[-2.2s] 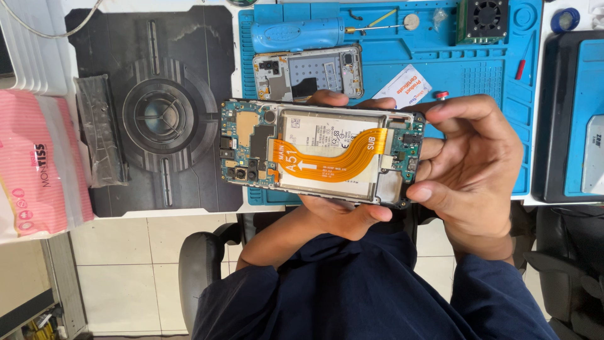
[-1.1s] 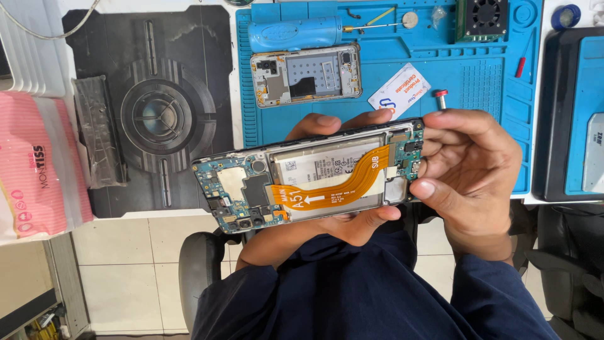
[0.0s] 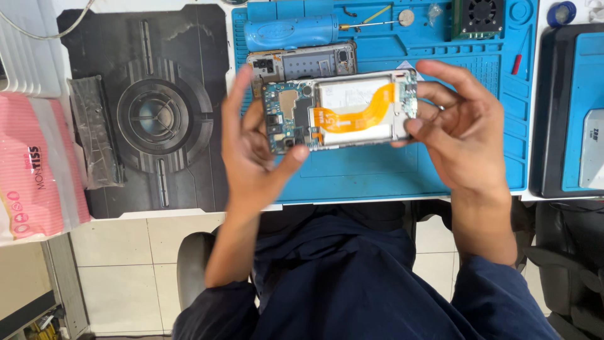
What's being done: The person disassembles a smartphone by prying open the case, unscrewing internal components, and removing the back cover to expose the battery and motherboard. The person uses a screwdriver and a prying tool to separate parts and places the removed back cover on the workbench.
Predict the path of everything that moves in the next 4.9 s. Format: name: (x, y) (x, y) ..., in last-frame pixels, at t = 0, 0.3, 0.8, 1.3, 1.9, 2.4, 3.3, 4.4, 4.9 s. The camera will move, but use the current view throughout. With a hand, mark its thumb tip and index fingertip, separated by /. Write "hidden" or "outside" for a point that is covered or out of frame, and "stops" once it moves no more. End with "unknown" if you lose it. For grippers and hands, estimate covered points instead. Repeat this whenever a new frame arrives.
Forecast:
opened smartphone with exposed battery and orange flex cable: (340, 110) (338, 119) (337, 132) (334, 131) stops
left hand: (308, 149)/(250, 76) (300, 159)/(291, 92) (300, 162)/(292, 114) (298, 166)/(293, 108) (302, 165)/(300, 118) stops
right hand: (410, 118)/(420, 63) (392, 129)/(390, 86) (374, 158)/(379, 101) (373, 160)/(378, 100) (324, 149)/(323, 143) (322, 144)/(327, 146) (320, 129)/(321, 131) (332, 132)/(323, 130) (337, 138)/(332, 132)

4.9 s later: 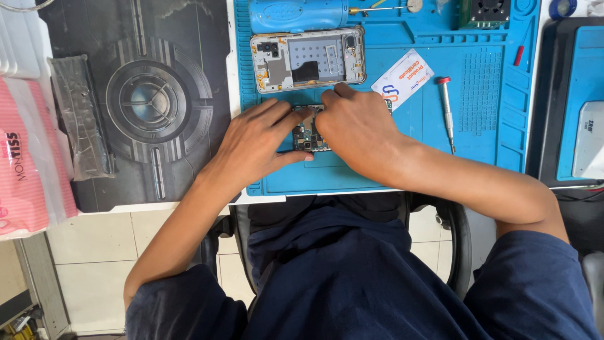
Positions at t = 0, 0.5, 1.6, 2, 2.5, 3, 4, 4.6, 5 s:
left hand: (308, 161)/(305, 112) (308, 160)/(306, 113) (308, 161)/(299, 115) (305, 161)/(296, 117) (307, 162)/(297, 117) (307, 163)/(293, 124) (307, 163)/(305, 114) (308, 160)/(304, 105) (333, 125)/(346, 112)
right hand: (344, 131)/(339, 125) (338, 126)/(332, 127) (326, 123)/(317, 122) (322, 122)/(327, 119) (338, 124)/(339, 118) (323, 114)/(327, 114) (349, 122)/(347, 122) (384, 112)/(368, 92) (399, 119)/(395, 101)

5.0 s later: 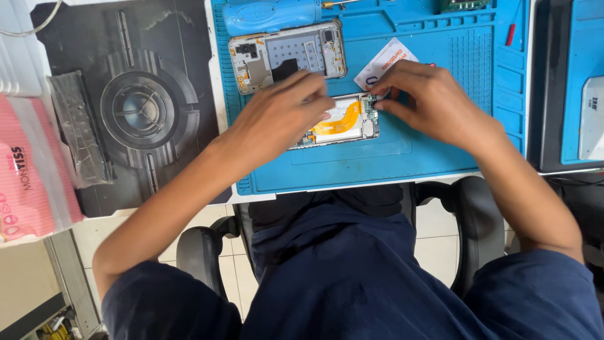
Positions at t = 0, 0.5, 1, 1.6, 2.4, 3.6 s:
left hand: (312, 120)/(323, 107) (368, 110)/(371, 100) (366, 111)/(374, 109) (363, 110)/(373, 105) (364, 111)/(373, 109) (363, 113)/(358, 102)

